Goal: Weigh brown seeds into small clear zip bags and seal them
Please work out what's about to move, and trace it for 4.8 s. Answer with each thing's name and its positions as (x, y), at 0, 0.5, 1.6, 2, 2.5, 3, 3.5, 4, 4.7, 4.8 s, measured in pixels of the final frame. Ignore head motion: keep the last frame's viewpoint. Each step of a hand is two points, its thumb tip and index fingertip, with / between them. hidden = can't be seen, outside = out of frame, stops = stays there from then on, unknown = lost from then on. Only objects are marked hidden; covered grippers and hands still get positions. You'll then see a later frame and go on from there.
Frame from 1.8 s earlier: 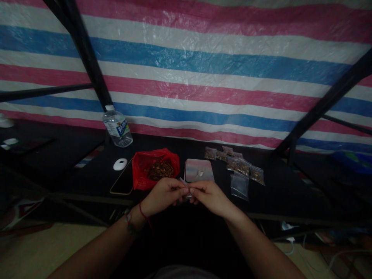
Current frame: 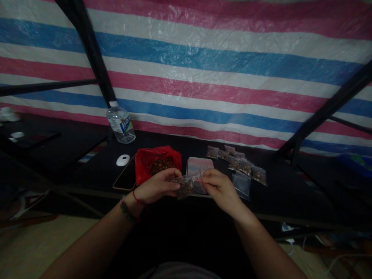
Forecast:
small clear zip bag: (189, 185) (162, 160) (157, 159) (155, 156) (189, 176) (215, 166) (235, 178) (232, 179) stops
small clear zip bag: (246, 167) (246, 167) (246, 167) (246, 167) (246, 167) (245, 166) (244, 166) (244, 166) (196, 185) (192, 188)
left hand: (182, 188)/(181, 180) (157, 160)/(153, 152) (153, 158)/(155, 152) (150, 155)/(153, 152) (180, 176)/(178, 165) (186, 181)/(182, 186) (186, 180)/(182, 185) (187, 183)/(185, 186) (186, 184)/(185, 186) (186, 185)/(183, 191)
right hand: (202, 182)/(194, 185) (204, 175)/(199, 168) (201, 179)/(195, 175) (203, 179)/(197, 175) (190, 185)/(188, 177) (222, 166)/(221, 170) (234, 169)/(235, 169) (239, 166)/(242, 165) (198, 178)/(193, 174) (196, 176)/(192, 173)

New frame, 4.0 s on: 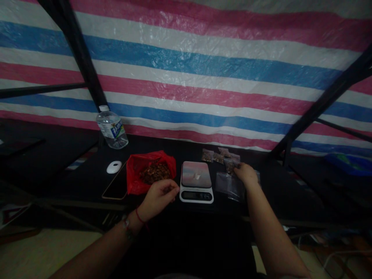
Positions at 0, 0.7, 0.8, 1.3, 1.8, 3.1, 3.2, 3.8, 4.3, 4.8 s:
small clear zip bag: (239, 168) (190, 192) (186, 196) (185, 199) (183, 200) (185, 195) (183, 192) (146, 166) stops
left hand: (181, 189)/(179, 193) (179, 191)/(179, 193) (180, 193)/(177, 198) (187, 197)/(180, 201) (186, 198)/(184, 204) (176, 203)/(177, 194) (175, 198)/(175, 189) (143, 167)/(142, 163) (140, 162)/(142, 159) (141, 164)/(144, 161)
right hand: (234, 169)/(237, 168) (192, 184)/(188, 181) (190, 182)/(186, 179) (180, 204)/(177, 195) (184, 197)/(181, 200) (194, 197)/(185, 188) (195, 195)/(186, 184) (199, 190)/(196, 172) (198, 191)/(194, 178) (196, 192)/(192, 185)

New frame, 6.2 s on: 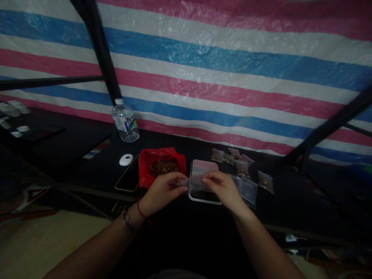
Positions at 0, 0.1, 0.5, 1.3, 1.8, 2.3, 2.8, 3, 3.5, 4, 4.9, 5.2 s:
small clear zip bag: (198, 184) (201, 186) (260, 183) (250, 189) (252, 193) stops
small clear zip bag: (242, 168) (242, 168) (242, 168) (242, 168) (243, 168) (241, 157) (202, 198) (198, 193) (196, 199) (196, 199) (193, 201) (194, 191)
left hand: (186, 187)/(186, 181) (188, 189)/(187, 186) (191, 190)/(189, 194) (191, 192)/(191, 195) (191, 193)/(191, 196) (191, 191)/(191, 194) (194, 198)/(188, 203) (193, 192)/(187, 197) (198, 200)/(193, 204) (189, 202)/(187, 207) (187, 209)/(188, 199) (188, 197)/(188, 184)
right hand: (203, 179)/(202, 181) (202, 182)/(203, 183) (249, 170)/(245, 166) (226, 192)/(227, 179) (242, 169)/(249, 168) (243, 157)/(249, 147) (204, 196)/(200, 178) (203, 192)/(204, 181) (196, 202)/(190, 203) (201, 201)/(203, 208) (205, 207)/(193, 196) (206, 198)/(199, 183)

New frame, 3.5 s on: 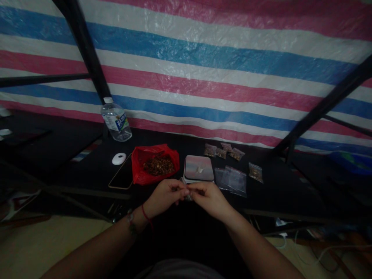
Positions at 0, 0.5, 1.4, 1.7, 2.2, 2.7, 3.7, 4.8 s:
small clear zip bag: (187, 191) (188, 191) (184, 192) (184, 183) (147, 158) (149, 155) (148, 157) (212, 170)
left hand: (190, 192)/(186, 197) (182, 195)/(181, 200) (179, 201)/(181, 192) (180, 189)/(180, 178) (146, 162)/(143, 158) (146, 154)/(146, 148) (144, 155)/(145, 150) (187, 190)/(186, 181)
right hand: (188, 194)/(183, 196) (194, 193)/(196, 200) (196, 198)/(185, 188) (197, 189)/(191, 176) (197, 188)/(192, 175) (195, 192)/(189, 186) (194, 196)/(187, 189) (223, 165)/(221, 167)

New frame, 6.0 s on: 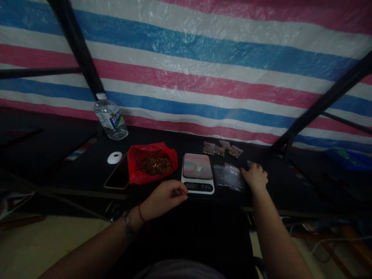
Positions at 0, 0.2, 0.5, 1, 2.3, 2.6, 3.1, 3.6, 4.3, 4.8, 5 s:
small clear zip bag: (252, 167) (256, 165) (231, 156) (197, 169) (192, 183) (192, 180) (179, 180) (156, 161) (146, 152) (155, 153) (166, 158)
left hand: (187, 198)/(187, 197) (186, 195)/(187, 195) (184, 183)/(184, 186) (190, 166)/(185, 170) (189, 184)/(187, 188) (182, 181)/(182, 187) (170, 170)/(169, 176) (145, 152)/(153, 143) (141, 156)/(145, 141) (158, 159)/(158, 147) (164, 160)/(164, 149)
right hand: (242, 167)/(251, 163) (253, 169)/(256, 166) (238, 156)/(234, 153) (200, 161)/(198, 160) (194, 182)/(197, 190) (200, 179)/(200, 186) (187, 189)/(186, 181) (172, 155)/(170, 156) (160, 148)/(156, 149) (171, 146)/(169, 147) (182, 159)/(181, 147)

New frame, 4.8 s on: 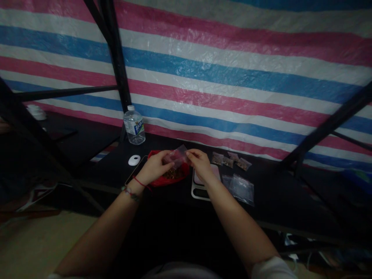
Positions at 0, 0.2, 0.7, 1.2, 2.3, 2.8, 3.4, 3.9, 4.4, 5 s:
small clear zip bag: (177, 157) (187, 162) (238, 177) (245, 186) stops
small clear zip bag: (244, 164) (244, 164) (244, 164) (243, 162) (203, 179) (201, 196) (202, 200) (201, 197) (195, 198) (161, 156)
left hand: (175, 164)/(174, 153) (181, 165)/(180, 155) (190, 177)/(193, 170) (194, 184)/(198, 182) (197, 183)/(193, 187) (205, 193)/(199, 197) (203, 201)/(200, 204) (197, 199)/(195, 204) (197, 212)/(201, 195) (163, 162)/(160, 152)
right hand: (186, 153)/(184, 154) (196, 165)/(195, 155) (240, 174)/(238, 176) (240, 165)/(241, 159) (211, 174)/(207, 165) (198, 201)/(204, 203) (204, 202)/(207, 212) (207, 198)/(200, 199) (203, 206)/(194, 195) (209, 192)/(206, 177)

